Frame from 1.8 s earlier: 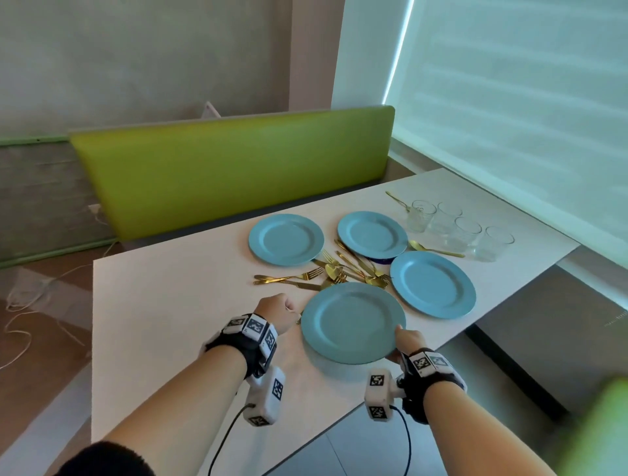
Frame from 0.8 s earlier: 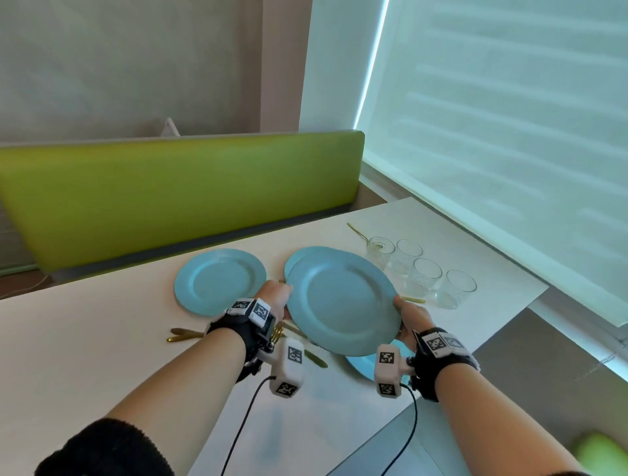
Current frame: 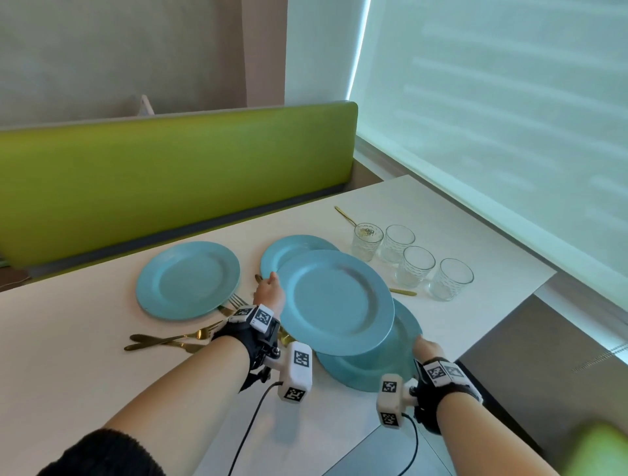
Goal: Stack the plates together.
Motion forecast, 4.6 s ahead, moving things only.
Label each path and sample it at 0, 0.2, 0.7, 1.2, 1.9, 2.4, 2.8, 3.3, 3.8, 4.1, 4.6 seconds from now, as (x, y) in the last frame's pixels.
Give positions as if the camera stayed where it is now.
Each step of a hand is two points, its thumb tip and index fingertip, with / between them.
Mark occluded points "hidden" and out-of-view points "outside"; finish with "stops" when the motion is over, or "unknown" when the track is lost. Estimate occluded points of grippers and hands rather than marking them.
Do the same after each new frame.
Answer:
light blue plate: (335, 301) (337, 297) (343, 296) (294, 281) (261, 290) (237, 261) (217, 245) (241, 245) (248, 238) (254, 241) (265, 235)
light blue plate: (373, 355) (382, 347) (401, 290) (276, 280) hidden hidden hidden hidden hidden hidden hidden
light blue plate: (187, 280) (187, 280) (187, 280) (187, 280) (189, 278) (169, 250) (173, 253) (253, 254) hidden hidden hidden
light blue plate: (291, 251) (291, 251) (291, 251) (291, 251) (291, 251) (291, 251) (291, 251) (291, 251) (315, 270) (320, 266) (324, 231)
left hand: (269, 270)/(274, 281) (274, 264)/(282, 279) (289, 262)/(289, 278) (260, 261)/(240, 254) (151, 302)/(155, 301) (119, 252)/(131, 261) (124, 242)/(142, 243) (180, 225)/(202, 237) (190, 227)/(202, 237) (196, 229)/(211, 240) (206, 223)/(221, 235)
right hand: (416, 338)/(415, 355) (422, 312)/(416, 337) (412, 291)/(403, 301) (357, 265)/(340, 278) (324, 269)/(314, 271) (303, 239)/(297, 248) (285, 220)/(276, 228) (302, 228)/(291, 237) (338, 288)/(335, 289) (334, 273)/(325, 286) (332, 229)/(325, 244)

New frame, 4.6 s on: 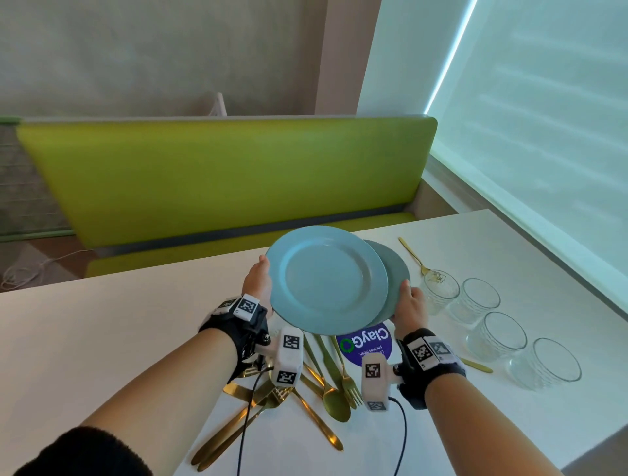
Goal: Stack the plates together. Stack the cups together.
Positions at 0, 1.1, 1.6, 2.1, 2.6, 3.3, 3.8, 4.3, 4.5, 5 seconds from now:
light blue plate: (326, 279) (204, 328) (118, 365) (106, 355) (80, 339) (76, 334) (74, 328) stops
left hand: (262, 253)/(275, 264) (112, 318)/(114, 322) (14, 361)/(6, 371) (2, 347)/outside outside outside (123, 284)/(128, 277) (319, 278)/(322, 272) (361, 284)/(361, 277) (375, 292)/(372, 285)
right hand: (402, 279)/(390, 294) (239, 322)/(243, 330) (151, 357)/(158, 353) (91, 353)/(135, 346) (66, 343)/(116, 331) (57, 334)/(127, 316) (228, 325)/(245, 318) (467, 359)/(498, 361) (483, 353)/(520, 360) (469, 333)/(516, 352)

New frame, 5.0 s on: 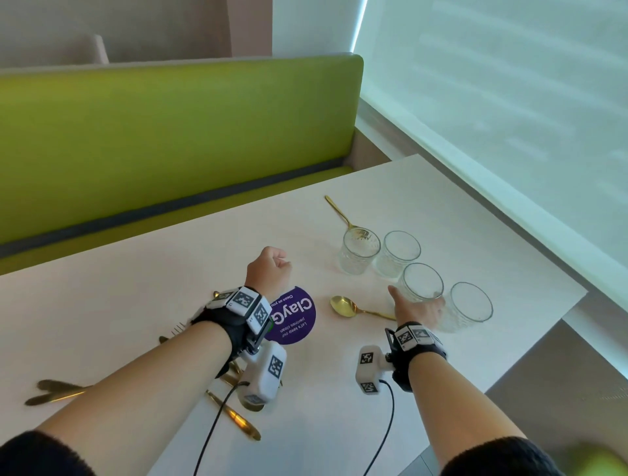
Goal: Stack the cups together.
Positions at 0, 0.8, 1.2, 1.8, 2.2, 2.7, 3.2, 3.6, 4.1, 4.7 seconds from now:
clear drinking glass: (419, 285) (317, 262) (260, 253) (219, 248) (200, 258) (97, 324) outside outside outside outside
clear drinking glass: (358, 249) (358, 249) (358, 249) (359, 242) (345, 244) (221, 302) outside outside outside outside
left hand: (286, 262)/(284, 255) (330, 297)/(311, 256) (278, 271)/(251, 247) (240, 260)/(210, 242) (222, 274)/(192, 253) (126, 345)/(90, 317) outside outside outside outside
right hand: (393, 287)/(437, 298) (306, 288)/(312, 268) (353, 276)/(364, 274) (334, 246)/(368, 250) (322, 251)/(356, 244) (198, 331)/(237, 291) outside outside outside outside

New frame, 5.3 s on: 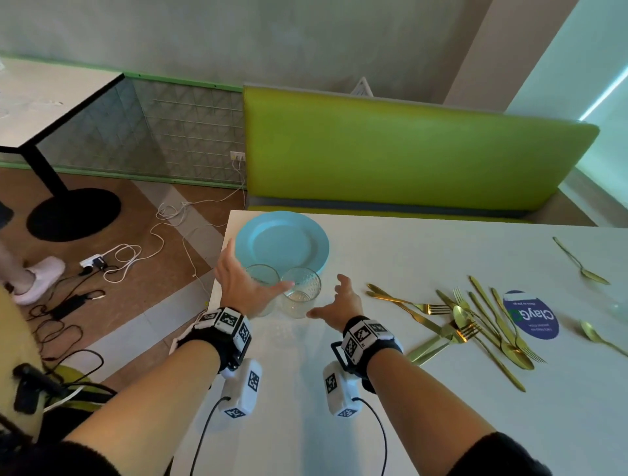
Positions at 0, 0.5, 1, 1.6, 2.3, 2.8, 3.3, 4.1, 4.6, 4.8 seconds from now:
clear drinking glass: outside outside outside outside (619, 292) outside (626, 305) (556, 296) (418, 305) (354, 312)
clear drinking glass: outside outside outside outside outside outside outside outside (466, 324) (403, 329)
left hand: (293, 284)/(235, 241) (426, 252)/(407, 227) (562, 268)/(551, 253) (552, 253)/(540, 243) outside/(602, 279) outside/(618, 294) outside/(612, 293) (580, 324)/(548, 289) (441, 334)/(409, 291) (374, 345)/(340, 296)
right hand: (306, 312)/(338, 275) (473, 313)/(506, 295) outside outside (605, 306)/(605, 292) outside outside outside (442, 338)/(470, 321) (382, 346)/(409, 322)

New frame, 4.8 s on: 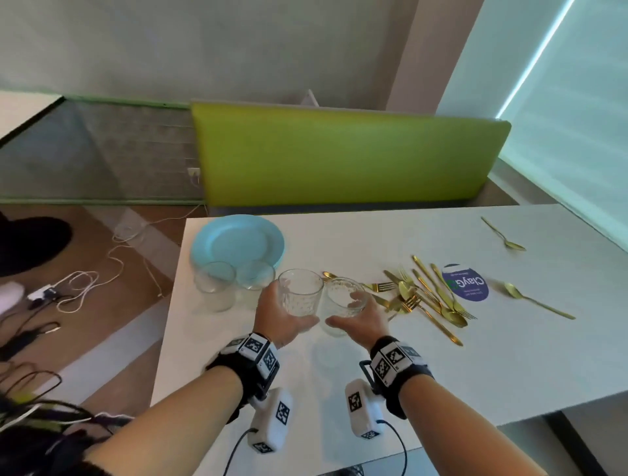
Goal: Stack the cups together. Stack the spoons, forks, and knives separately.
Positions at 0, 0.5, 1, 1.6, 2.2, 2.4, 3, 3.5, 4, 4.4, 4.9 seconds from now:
clear drinking glass: (299, 294) (224, 330) (215, 328) (211, 320) (207, 314) stops
clear drinking glass: (343, 302) (271, 329) (259, 323) (254, 317) (250, 312) stops
gold spoon: (535, 300) (535, 300) (535, 300) (535, 300) (535, 300) (535, 300) (535, 300) (518, 294) (494, 277) (463, 230) (429, 223)
left hand: (318, 319)/(286, 283) (243, 358)/(212, 322) (232, 354)/(202, 319) (227, 344)/(187, 314) (248, 315)/(185, 268) (269, 272)/(240, 239) (419, 234)/(417, 230) (439, 236)/(436, 236) (456, 242)/(453, 240) (463, 229)/(458, 237) (429, 220)/(434, 225)
right hand: (327, 320)/(350, 298) (258, 355)/(285, 322) (248, 348)/(275, 313) (250, 345)/(271, 306) (265, 338)/(296, 294) (297, 321)/(318, 290) (461, 287)/(467, 285) (534, 299)/(532, 304) (510, 285)/(507, 290) (460, 239)/(463, 240) (463, 229)/(462, 231)

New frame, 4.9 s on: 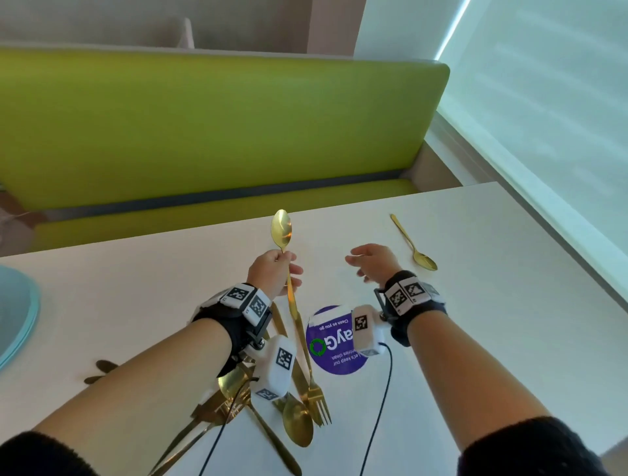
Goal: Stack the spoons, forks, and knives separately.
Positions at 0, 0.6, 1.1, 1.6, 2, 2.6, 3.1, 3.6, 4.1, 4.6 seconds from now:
gold spoon: (286, 257) (268, 245) (260, 248) (253, 273) (222, 359) (214, 317) (189, 316) (190, 299) (195, 316) (183, 357)
gold spoon: (412, 244) (402, 231) (375, 240) (279, 300) (229, 348) (215, 316) (189, 316) (190, 299) (195, 316) (184, 357)
gold spoon: (293, 407) (293, 407) (293, 407) (293, 407) (293, 407) (293, 407) (277, 368) (226, 335) (192, 343) (180, 351)
left hand: (287, 251)/(296, 258) (274, 240)/(281, 248) (265, 250)/(271, 250) (253, 286)/(262, 282) (234, 346)/(252, 340) (213, 328)/(223, 328) (187, 317)/(194, 328) (187, 318)/(198, 310) (193, 332)/(202, 332) (201, 332)/(207, 343)
right hand: (347, 256)/(350, 255) (397, 250)/(401, 254) (388, 249)/(389, 251) (286, 278)/(284, 280) (239, 325)/(239, 323) (234, 320)/(239, 309) (291, 365)/(298, 368) (244, 320)/(244, 316) (197, 323)/(197, 322) (186, 341)/(191, 323)

